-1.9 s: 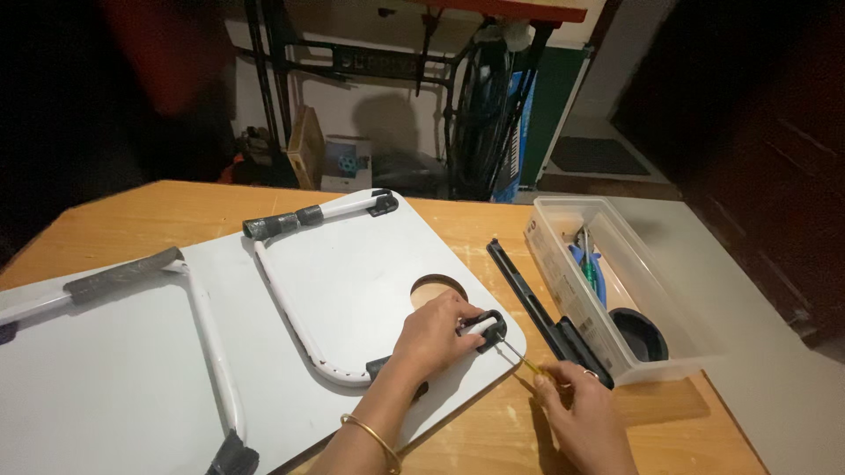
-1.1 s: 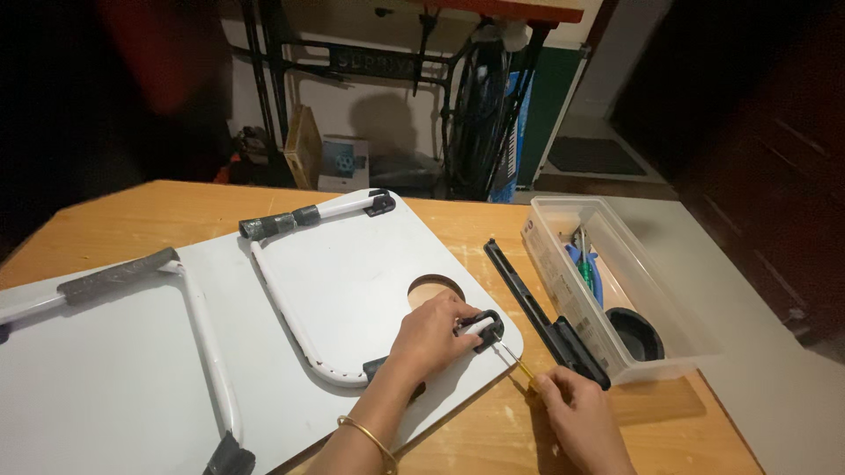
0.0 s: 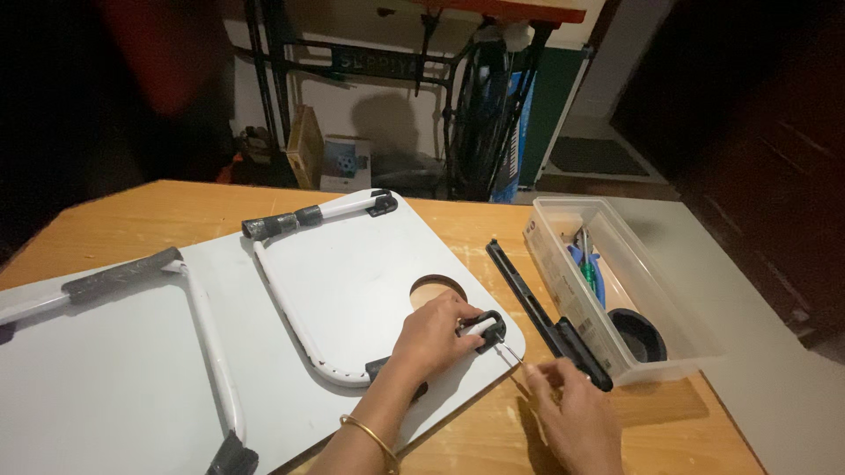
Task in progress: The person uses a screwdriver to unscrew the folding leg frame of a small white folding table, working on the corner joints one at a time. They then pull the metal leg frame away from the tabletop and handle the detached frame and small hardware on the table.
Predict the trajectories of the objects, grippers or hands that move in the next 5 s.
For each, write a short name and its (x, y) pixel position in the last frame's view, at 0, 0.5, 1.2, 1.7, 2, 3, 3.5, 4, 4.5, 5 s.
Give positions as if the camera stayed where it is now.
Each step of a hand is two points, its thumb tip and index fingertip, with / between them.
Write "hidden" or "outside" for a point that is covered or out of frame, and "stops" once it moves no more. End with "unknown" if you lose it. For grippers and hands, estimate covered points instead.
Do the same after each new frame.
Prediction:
yellow-handled screwdriver: (533, 373) (536, 374) (530, 375) (529, 347) (516, 341) (515, 341) (539, 371) stops
right hand: (531, 369)/(543, 376) (527, 378)/(556, 370) (519, 386)/(542, 364) (516, 348)/(526, 352) (503, 339)/(515, 343) (499, 347)/(512, 350) (544, 379)/(540, 372) (542, 381)/(538, 380) (539, 385)/(541, 390) (549, 384)/(554, 386)

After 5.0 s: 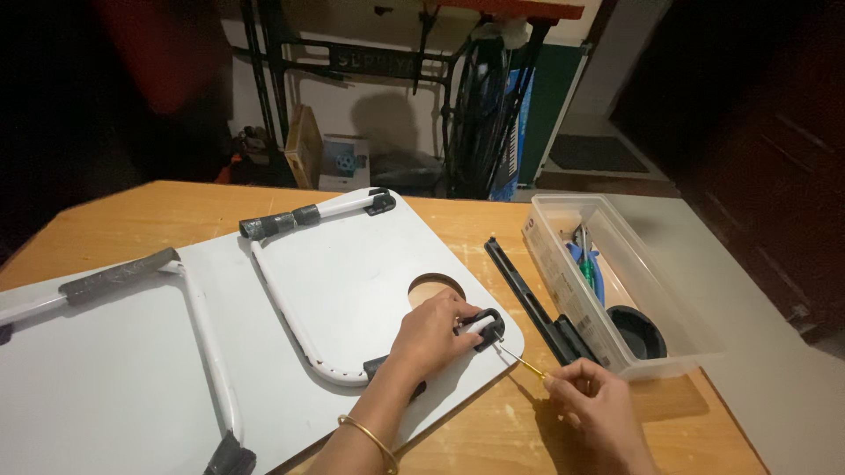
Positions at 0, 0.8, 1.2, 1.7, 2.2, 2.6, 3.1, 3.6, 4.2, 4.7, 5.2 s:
right hand: (549, 382)/(554, 384) (549, 377)/(546, 381) (543, 378)/(540, 399) (536, 368)/(539, 396) (541, 360)/(544, 390) (536, 372)/(551, 382) (525, 374)/(549, 379) (537, 368)/(543, 378) (542, 377)/(541, 378) (543, 371)/(535, 377) (534, 378)/(545, 371)

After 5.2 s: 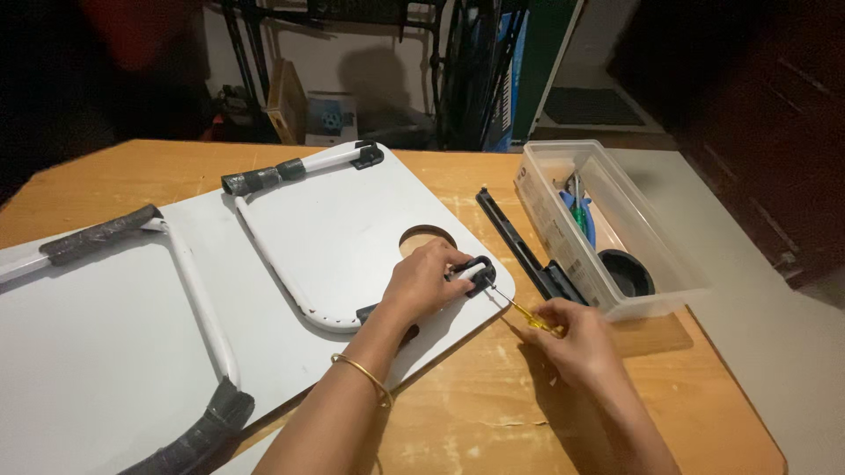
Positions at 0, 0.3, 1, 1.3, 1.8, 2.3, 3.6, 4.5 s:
left hand: (469, 288)/(471, 264) (471, 287)/(472, 264) (470, 289)/(473, 265) (471, 289)/(473, 264) (497, 289)/(487, 272) (527, 305)/(520, 326) (519, 298)/(523, 315) (512, 296)/(520, 310)
right hand: (527, 327)/(539, 321) (535, 315)/(527, 326) (543, 319)/(545, 329) (538, 327)/(549, 307) (542, 327)/(538, 313) (548, 335)/(557, 331) (535, 334)/(554, 344) (527, 327)/(545, 321)

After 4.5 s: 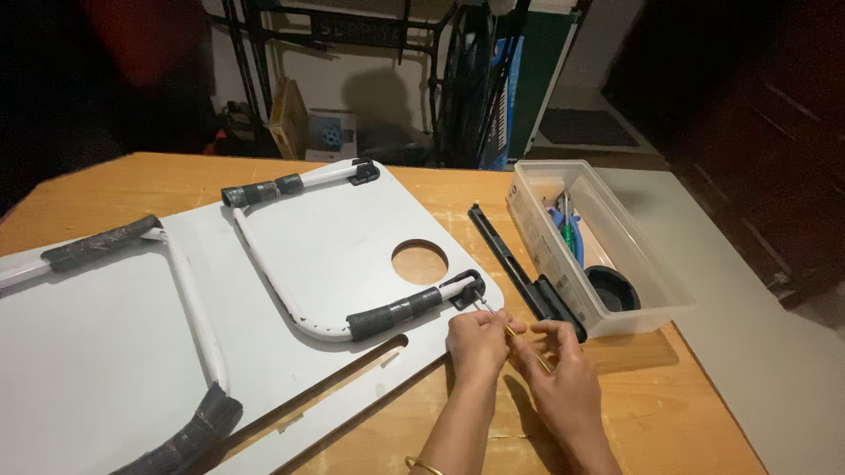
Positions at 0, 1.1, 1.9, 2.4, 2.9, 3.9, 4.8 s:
yellow-handled screwdriver: (519, 339) (515, 337) (536, 341) hidden hidden (519, 360) (519, 360)
left hand: (504, 310)/(512, 325) (507, 310)/(517, 328) (505, 322)/(513, 334) (488, 304)/(494, 287) (466, 285)/(472, 273) (465, 289)/(468, 281) (463, 292)/(468, 285)
right hand: (518, 342)/(536, 336) (529, 344)/(533, 349) (538, 352)/(555, 350) (496, 304)/(498, 307) (487, 297)/(496, 303) (487, 301)/(492, 314) (486, 302)/(491, 310)

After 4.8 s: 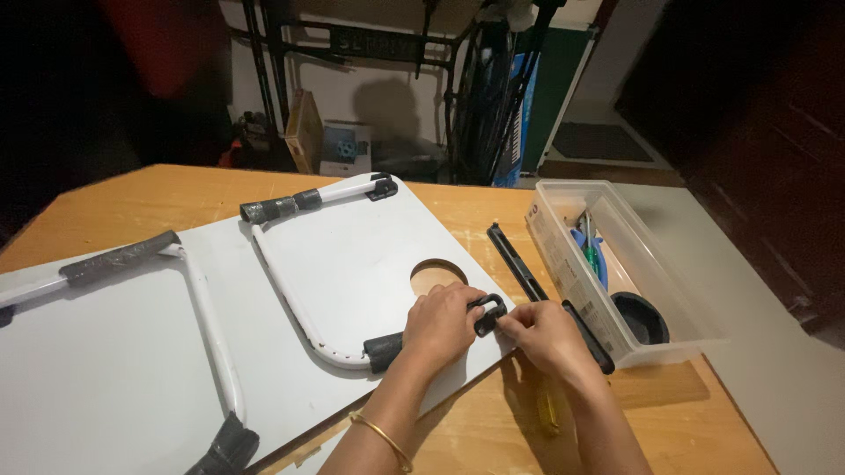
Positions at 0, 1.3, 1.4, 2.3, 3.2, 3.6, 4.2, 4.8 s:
yellow-handled screwdriver: (545, 402) (545, 402) (545, 402) (545, 402) (545, 402) (545, 402) (545, 402) (551, 366)
small metal screw: (499, 319) (627, 352) (646, 339) (642, 318) hidden hidden hidden hidden
left hand: (479, 311)/(483, 304) (476, 316)/(477, 304) (474, 316)/(475, 302) (470, 317)/(472, 304) (475, 316)/(477, 305) (474, 332)/(480, 305) (477, 352)/(485, 320) (477, 348)/(483, 316)
right hand: (501, 322)/(506, 330) (630, 359)/(634, 357) (650, 347)/(656, 342) (645, 324)/(646, 323) (587, 295)/(590, 285) (482, 340)/(490, 292) (508, 345)/(515, 322) (555, 381)/(562, 375)

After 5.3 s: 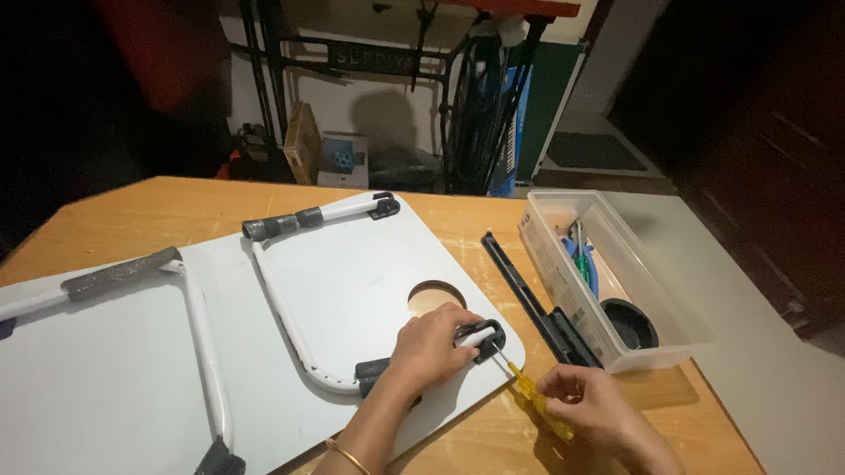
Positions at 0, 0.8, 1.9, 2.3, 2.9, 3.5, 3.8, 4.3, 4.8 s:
yellow-handled screwdriver: (531, 391) (524, 370) (518, 363) (525, 374) (528, 374) (533, 374) (525, 368) (520, 361) (514, 361)
left hand: (474, 356)/(479, 325) (478, 360)/(483, 329) (480, 349)/(484, 319) (477, 332)/(491, 328) stops
right hand: (546, 407)/(540, 400) (526, 382)/(528, 387) (510, 364)/(526, 362) (534, 382)/(533, 384) (533, 377)/(541, 388) (532, 372)/(538, 380) (532, 373)/(538, 379) (522, 363)/(535, 366) (522, 362)/(521, 367)

